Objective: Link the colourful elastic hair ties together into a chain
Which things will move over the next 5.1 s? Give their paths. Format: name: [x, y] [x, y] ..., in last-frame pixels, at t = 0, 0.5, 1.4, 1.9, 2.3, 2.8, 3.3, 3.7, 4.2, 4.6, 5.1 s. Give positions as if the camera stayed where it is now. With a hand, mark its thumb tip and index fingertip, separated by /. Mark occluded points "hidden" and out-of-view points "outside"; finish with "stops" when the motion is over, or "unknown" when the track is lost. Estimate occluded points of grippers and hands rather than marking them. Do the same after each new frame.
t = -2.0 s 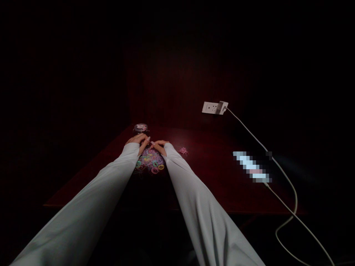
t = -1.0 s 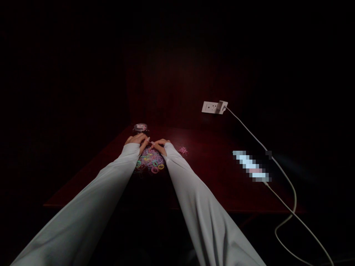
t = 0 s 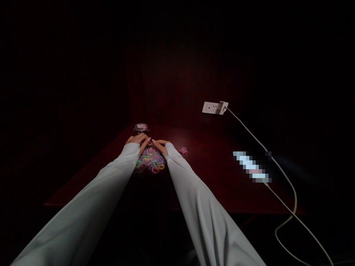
pink linked hair ties: [151, 140] [151, 140] [152, 141] [152, 141] [153, 140] [153, 140] [153, 140] [153, 140] [167, 139] [188, 144] hidden
left hand: [150, 138]/[148, 143] [149, 138]/[149, 143] [151, 140]/[149, 146] [150, 140]/[149, 145] [148, 139]/[147, 144] [144, 137]/[144, 141] [143, 136]/[143, 140] [144, 137]/[144, 141] [145, 138]/[145, 143] [145, 140]/[145, 143] [148, 146]/[148, 141]
right hand: [150, 139]/[149, 145] [149, 141]/[149, 147] [150, 141]/[149, 147] [150, 142]/[150, 146] [153, 141]/[152, 145] [158, 139]/[157, 144] [161, 139]/[159, 144] [160, 138]/[158, 144] [169, 136]/[166, 140] [190, 143]/[188, 145] [200, 147]/[199, 143]

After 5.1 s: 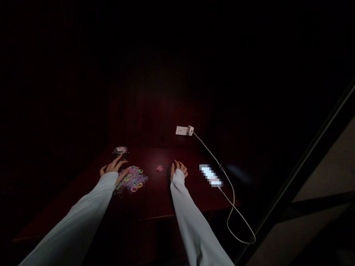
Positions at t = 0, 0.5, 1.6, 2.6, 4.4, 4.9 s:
left hand: [127, 167]/[127, 162] [128, 190]/[124, 173] unknown
right hand: [173, 164]/[173, 160] [130, 183]/[139, 170] [137, 187]/[142, 176] [136, 186]/[144, 178] unknown

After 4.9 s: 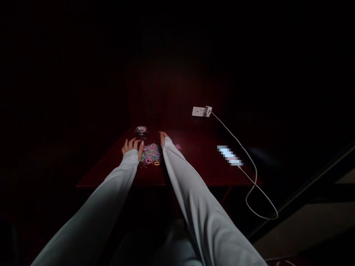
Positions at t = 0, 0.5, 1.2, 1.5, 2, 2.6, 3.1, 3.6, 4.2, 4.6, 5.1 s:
left hand: [141, 143]/[141, 141] [151, 142]/[150, 142] [152, 148]/[152, 145] [149, 145]/[150, 145] [153, 152]/[151, 148] [148, 146]/[149, 145] [157, 154]/[159, 152] [153, 150]/[153, 153] stops
right hand: [162, 133]/[158, 132] [155, 141]/[154, 138] [158, 143]/[153, 141] [166, 142]/[159, 141] [162, 144]/[159, 145] [162, 149]/[158, 145] [166, 150]/[161, 153] [161, 151]/[158, 153] [157, 152]/[157, 154] [155, 156]/[157, 154] [157, 156]/[157, 155]

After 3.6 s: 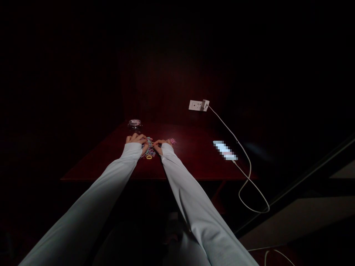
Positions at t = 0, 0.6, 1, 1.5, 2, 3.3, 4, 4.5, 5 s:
left hand: [146, 143]/[147, 146] [147, 144]/[148, 147] [146, 143]/[147, 146] [146, 143]/[147, 147] [146, 143]/[147, 147] [149, 140]/[150, 140] [148, 140]/[149, 141] stops
right hand: [155, 145]/[152, 147] [151, 146]/[150, 148] [149, 150]/[151, 148] [151, 149]/[151, 149] [149, 149]/[151, 148] [152, 144]/[152, 144] [151, 144]/[152, 144] [151, 144]/[152, 143] [154, 142]/[152, 144]

